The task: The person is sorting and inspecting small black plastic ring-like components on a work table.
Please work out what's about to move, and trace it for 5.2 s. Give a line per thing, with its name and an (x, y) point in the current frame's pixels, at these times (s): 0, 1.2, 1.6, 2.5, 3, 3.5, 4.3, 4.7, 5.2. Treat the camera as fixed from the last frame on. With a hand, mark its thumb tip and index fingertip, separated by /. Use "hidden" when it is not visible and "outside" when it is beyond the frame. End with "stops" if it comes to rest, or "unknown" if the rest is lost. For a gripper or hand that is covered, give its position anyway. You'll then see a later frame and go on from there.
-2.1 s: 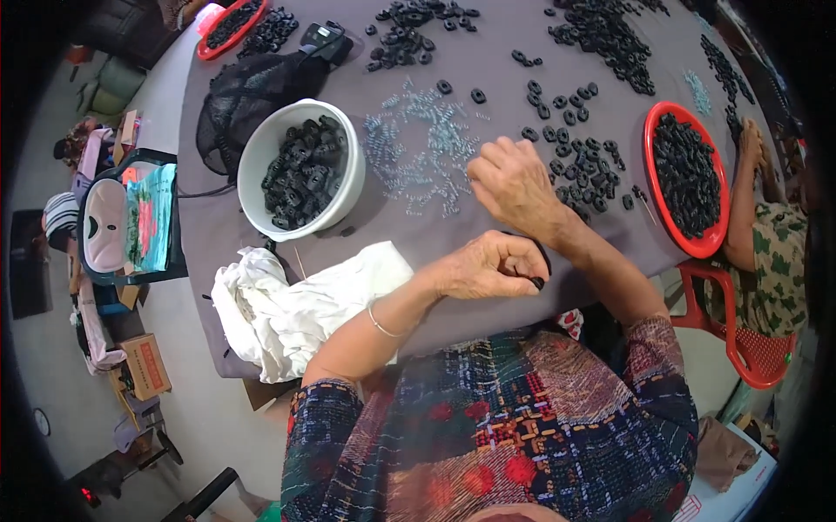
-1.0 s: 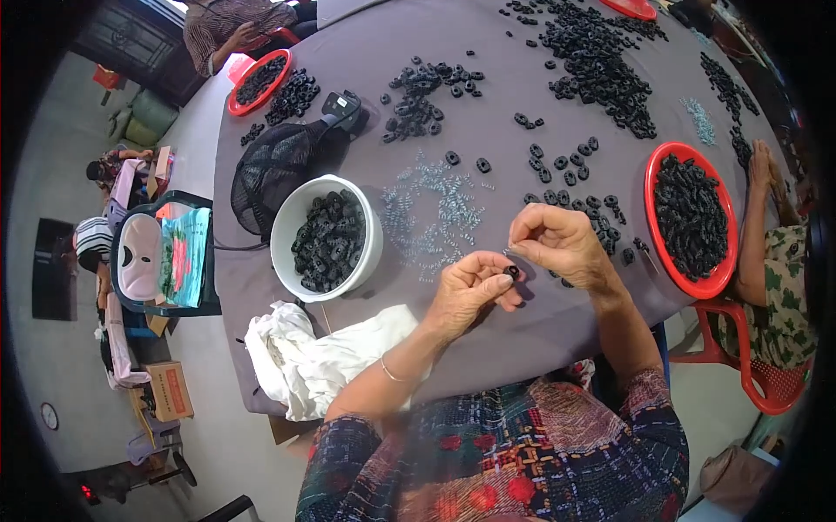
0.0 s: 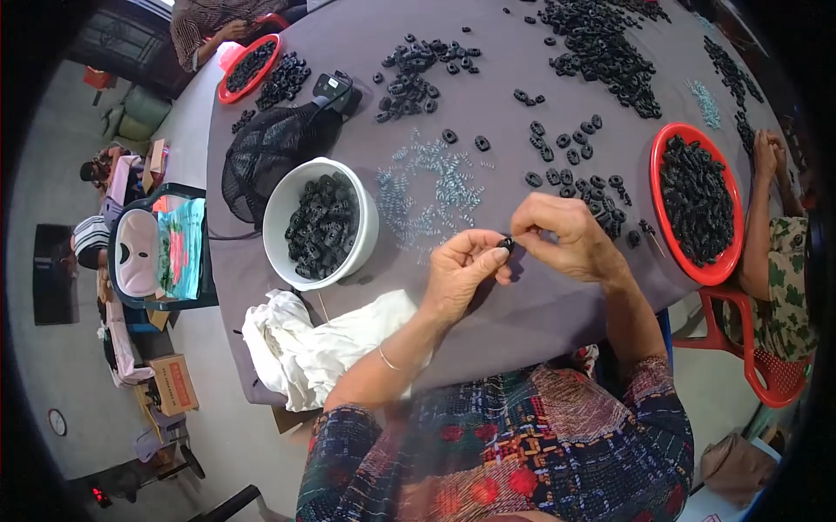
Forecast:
small black plastic plunger: hidden hidden hidden (522, 226) (518, 223) (515, 220) (504, 231) stops
right hand: (524, 234)/(524, 231) (515, 234)/(517, 229) (516, 234)/(516, 230) (541, 210)/(539, 203) (527, 228)/(526, 218) (522, 227)/(520, 217) (514, 233)/(509, 227) stops

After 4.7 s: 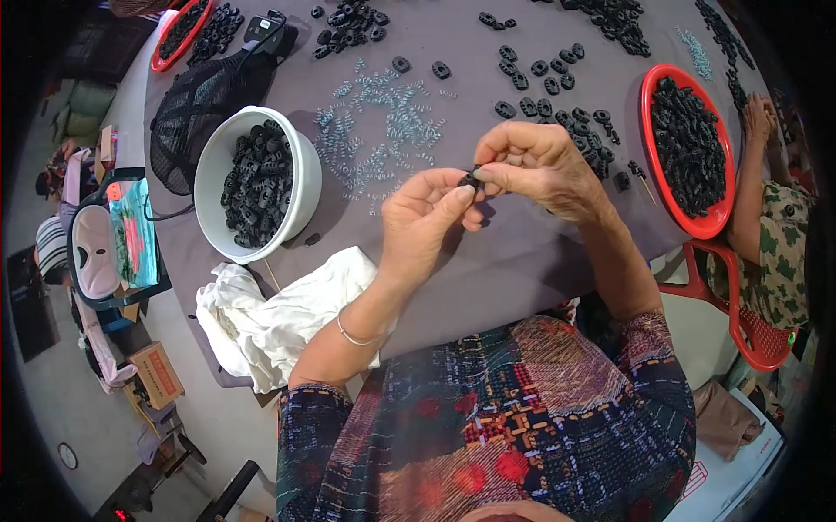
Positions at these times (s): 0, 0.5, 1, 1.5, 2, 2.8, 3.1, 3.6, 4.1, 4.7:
left hand: (463, 191)/(469, 179) (466, 194)/(470, 182) (466, 197)/(469, 187) (467, 197)/(467, 189) (463, 195)/(463, 188) (446, 181)/(458, 174) stops
right hand: (483, 173)/(480, 168) (486, 178)/(485, 174) (485, 184)/(487, 180) (482, 186)/(487, 182) (478, 184)/(485, 178) (470, 197)/(464, 145) (465, 197)/(470, 161) (468, 195)/(480, 179) (472, 197)/(481, 183) (467, 196)/(472, 177)

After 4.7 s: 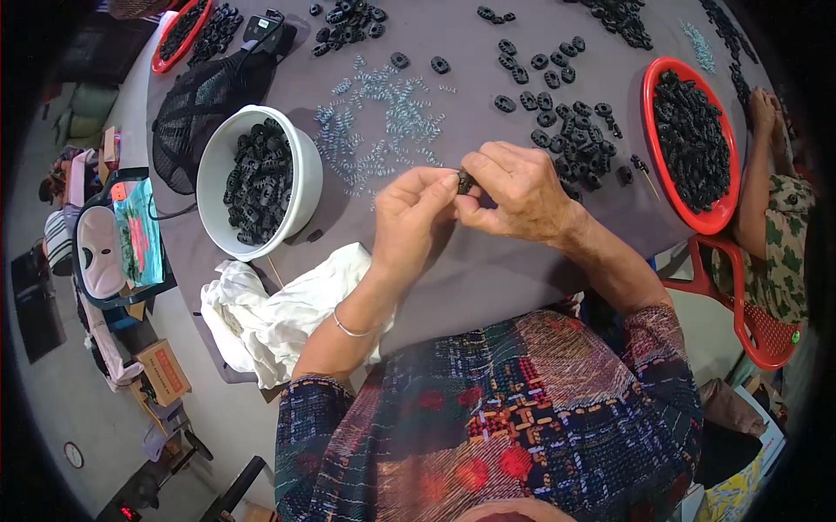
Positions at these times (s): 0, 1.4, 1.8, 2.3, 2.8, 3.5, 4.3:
black oval plastic cord-lock shell: (464, 183) (487, 160) (485, 158) (485, 158) (490, 186) (482, 202) (484, 191)
small black plastic plunger: hidden hidden hidden (499, 162) (506, 191) (489, 190) (485, 175)
left hand: (446, 181)/(459, 180) (474, 202)/(466, 196) (514, 275)/(506, 264) (482, 207)/(473, 205) (461, 180)/(476, 171) (463, 200)/(481, 200) (463, 184)/(479, 187)
right hand: (469, 191)/(474, 171) (497, 155)/(498, 140) (503, 161)/(507, 142) (504, 169)/(506, 157) (516, 198)/(518, 185) (498, 198)/(490, 186) (490, 204)/(493, 171)

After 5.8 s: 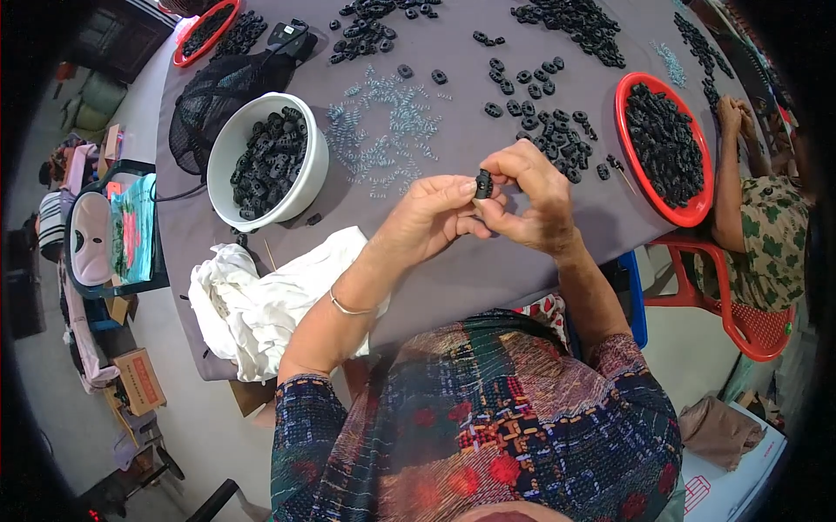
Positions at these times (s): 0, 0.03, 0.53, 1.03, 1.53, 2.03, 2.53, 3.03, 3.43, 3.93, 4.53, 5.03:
black oval plastic cord-lock shell: hidden hidden hidden hidden hidden hidden (523, 177) (519, 177) (510, 169) (505, 172) (503, 182) (503, 182)
left hand: (464, 181)/(492, 191) (464, 181)/(492, 192) (472, 185)/(493, 195) (469, 164)/(492, 174) (493, 185)/(501, 182) (478, 183)/(489, 184) (474, 182)/(484, 182) (473, 187)/(484, 185) (474, 186)/(485, 186) (485, 197)/(494, 195) (479, 197)/(490, 195) (492, 217)/(497, 210)
right hand: (488, 194)/(489, 166) (488, 194)/(489, 167) (495, 192)/(493, 171) (486, 169)/(482, 163) (290, 157)/(287, 149) (520, 122)/(516, 116) (540, 176)/(542, 167) (517, 184)/(517, 167) (513, 177)/(507, 159) (526, 180)/(522, 170) (518, 183)/(521, 165) (523, 192)/(523, 174)

